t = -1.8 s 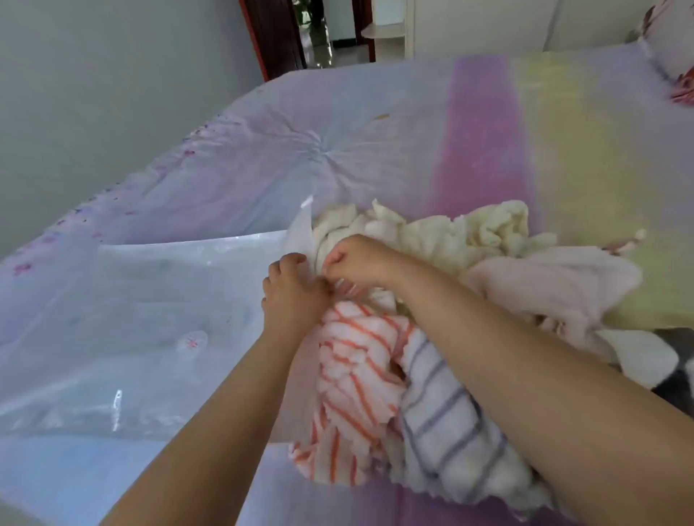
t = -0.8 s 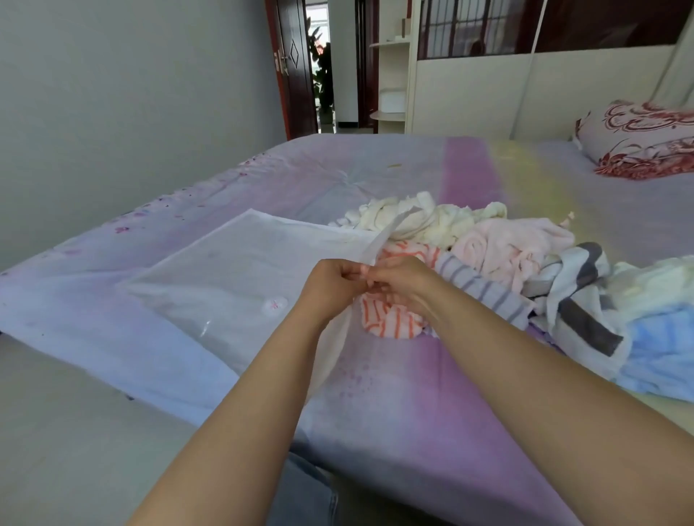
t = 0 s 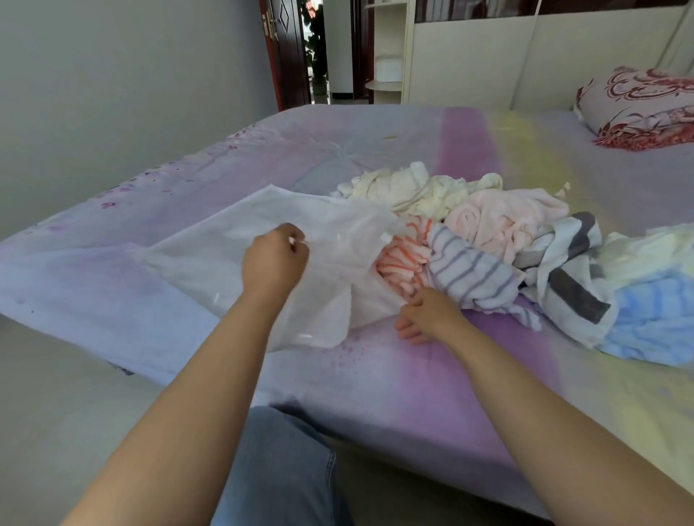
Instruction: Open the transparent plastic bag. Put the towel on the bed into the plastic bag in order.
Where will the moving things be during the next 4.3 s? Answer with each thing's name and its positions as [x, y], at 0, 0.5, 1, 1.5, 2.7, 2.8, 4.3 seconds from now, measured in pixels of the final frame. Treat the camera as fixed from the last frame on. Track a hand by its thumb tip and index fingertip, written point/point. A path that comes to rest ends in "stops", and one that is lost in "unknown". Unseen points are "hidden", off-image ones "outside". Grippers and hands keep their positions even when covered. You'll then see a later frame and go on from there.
transparent plastic zip bag: [255, 244] [297, 275] [305, 276] [270, 288] [286, 296] [286, 292] [295, 293]
white towel with thin gray stripes: [475, 273] [475, 273] [475, 273] [462, 280] [389, 347] [378, 341] [338, 296]
white towel with wide dark gray stripes: [569, 277] [569, 277] [569, 277] [569, 277] [569, 277] [569, 277] [505, 253]
left hand: [295, 245]/[300, 240] [300, 228]/[300, 233] [301, 200]/[304, 204] [331, 232]/[338, 246] [374, 271]/[369, 291] [378, 273]/[376, 293] [386, 252]/[389, 269]
right hand: [403, 310]/[404, 304] [423, 298]/[440, 284] [398, 329]/[384, 338] [458, 304]/[460, 267] [389, 351]/[402, 319] [367, 317]/[374, 315] [526, 189]/[518, 203]

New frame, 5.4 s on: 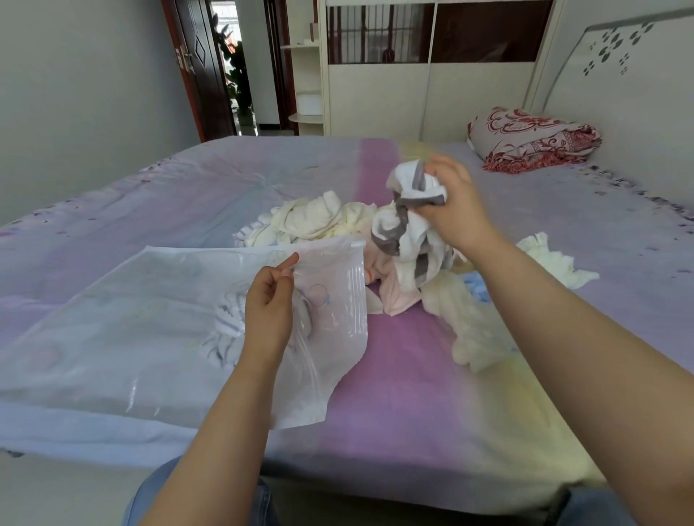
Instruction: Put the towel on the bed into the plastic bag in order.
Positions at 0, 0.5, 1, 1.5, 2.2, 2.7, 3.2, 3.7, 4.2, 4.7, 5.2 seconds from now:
transparent plastic zip bag: [195, 331] [188, 328] [177, 338] [187, 325] [186, 337] [187, 339] [198, 346] [193, 347] [187, 341] [193, 336] [209, 335]
white towel with wide dark gray stripes: [412, 222] [380, 100] [336, 335] [301, 361] [240, 345] [220, 325] stops
cream towel: [468, 318] [468, 318] [468, 318] [468, 318] [468, 318] [468, 318] [436, 344] [304, 377] [259, 396] [217, 371] [217, 371]
blue striped towel: [475, 286] [475, 286] [475, 286] [475, 286] [475, 286] [475, 286] [475, 286] [475, 286] [475, 286] [475, 286] [497, 308]
left hand: [286, 273]/[293, 289] [281, 268]/[286, 284] [290, 277]/[289, 295] [288, 278]/[289, 296] [273, 285]/[277, 298] [283, 292]/[278, 311] [293, 296]/[288, 316] [286, 299]/[285, 315] [268, 307]/[268, 322] [291, 289]/[290, 305] [303, 292]/[300, 309]
right hand: [409, 204]/[415, 174] [413, 72]/[444, 40] [342, 372]/[324, 323] [302, 343]/[291, 316] [269, 342]/[270, 347] [373, 333]/[370, 314] [461, 357]/[449, 342] [328, 348]/[314, 329] [262, 348]/[256, 351] [399, 314]/[384, 303] [480, 319]/[488, 302]

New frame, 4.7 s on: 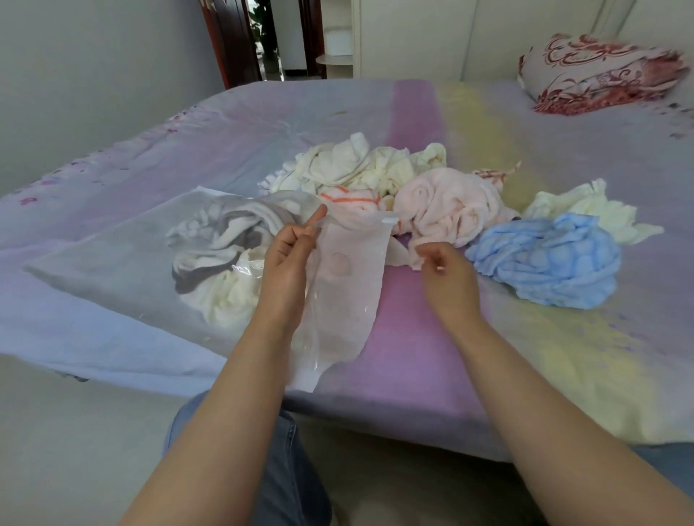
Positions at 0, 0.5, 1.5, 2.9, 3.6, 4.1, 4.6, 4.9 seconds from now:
transparent plastic zip bag: [217, 277] [233, 276] [218, 284] [244, 281] [236, 277] [234, 282] stops
blue striped towel: [548, 255] [538, 258] [332, 312] [160, 258] stops
blue striped towel: hidden hidden [553, 273] [550, 266] [424, 307] [408, 313] [362, 340] [334, 324]
left hand: [315, 233]/[313, 248] [328, 237]/[324, 254] [310, 238]/[310, 254] [353, 248]/[347, 263] [345, 240]/[340, 255] [341, 244]/[336, 258] [341, 250]/[337, 264] [322, 254]/[321, 267]
right hand: [429, 265]/[414, 252] [519, 274]/[530, 257] [349, 306]/[356, 262] [529, 289]/[532, 273] [353, 355]/[350, 329] [474, 286]/[471, 282] [362, 380]/[341, 334] [342, 320]/[336, 283]

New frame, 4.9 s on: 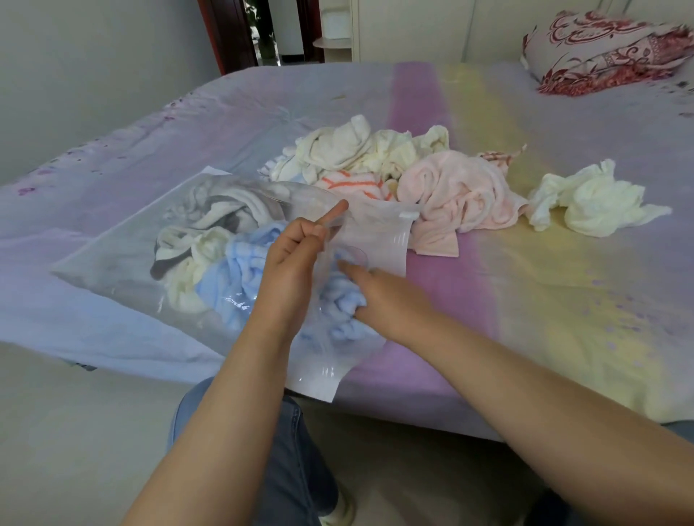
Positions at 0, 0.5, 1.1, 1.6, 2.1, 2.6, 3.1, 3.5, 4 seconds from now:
transparent plastic zip bag: [239, 266] [225, 266] [216, 240] [236, 236] [239, 231] [229, 231] [227, 240] stops
blue striped towel: [338, 304] [305, 303] [208, 258] [235, 235] stops
white towel with orange stripes: [356, 190] [356, 190] [356, 190] [350, 211] [390, 210] [456, 151] [328, 312] [321, 314] [315, 301]
left hand: [324, 235]/[323, 248] [304, 233]/[301, 243] [258, 204]/[259, 210] [204, 206]/[219, 186] [222, 198]/[234, 190] [250, 194]/[264, 184] [273, 198]/[285, 201] [279, 204]/[288, 206] [282, 205]/[298, 205]
right hand: [345, 304]/[338, 267] [315, 334]/[304, 331] [285, 272]/[274, 270] [348, 226]/[357, 184] [410, 218]/[417, 216] [482, 148]/[518, 128] [323, 308]/[320, 284] [328, 361]/[311, 285] [314, 271]/[296, 264]

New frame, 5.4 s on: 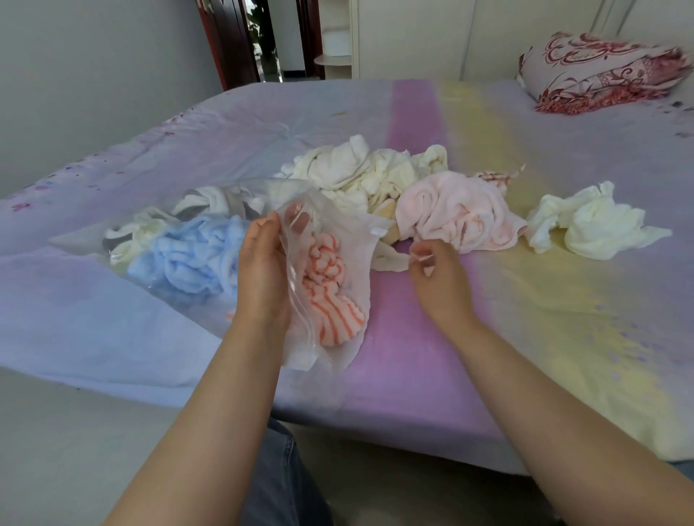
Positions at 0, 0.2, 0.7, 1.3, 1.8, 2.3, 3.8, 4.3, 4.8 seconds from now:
transparent plastic zip bag: [228, 260] [232, 259] [240, 262] [241, 270] [245, 275] [240, 275] [239, 281] [227, 276] [221, 255]
pale pink towel: [458, 212] [458, 211] [456, 230] [433, 336] [413, 399] [343, 352] [330, 297] [267, 265] [225, 241]
left hand: [279, 217]/[294, 215] [276, 220]/[293, 208] [292, 231]/[308, 222] [289, 245]/[306, 233] [325, 243]/[338, 259] [316, 250]/[328, 267] [307, 252]/[324, 258] [294, 255]/[296, 277] [239, 238]/[255, 244]
right hand: [412, 261]/[409, 249] [437, 223]/[447, 199] [452, 256]/[456, 258] [391, 343]/[428, 278] [381, 344]/[393, 316] [306, 349]/[333, 282] [348, 335]/[362, 309] [263, 338]/[266, 285] [252, 290]/[251, 275]

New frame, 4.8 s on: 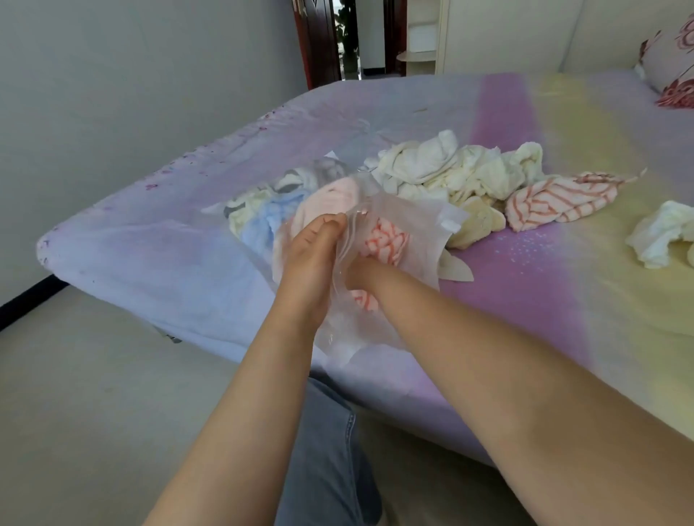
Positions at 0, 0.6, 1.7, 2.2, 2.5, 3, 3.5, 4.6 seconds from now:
transparent plastic zip bag: [325, 233] [338, 245] [350, 243] [345, 241] [336, 238] [327, 241] [348, 241] [379, 243]
off-white towel: [451, 266] [459, 269] [515, 331] [463, 371] [386, 286] [365, 299] [334, 275] [334, 275]
small white cloth: [658, 231] [658, 231] [658, 231] [658, 231] [658, 231] [658, 231] [658, 231] [618, 257]
left hand: [342, 220]/[355, 226] [366, 227]/[371, 244] [391, 235]/[398, 253] [383, 234]/[393, 249] [370, 227]/[387, 235] [370, 232]/[386, 246] [403, 233]/[411, 248] [463, 234]/[477, 246]
right hand: [338, 272]/[336, 258] [453, 288]/[448, 263] [500, 300]/[516, 271] [488, 402]/[465, 337] [381, 296]/[389, 275] [370, 299]/[359, 305] [457, 296]/[435, 288] [565, 277]/[585, 306]

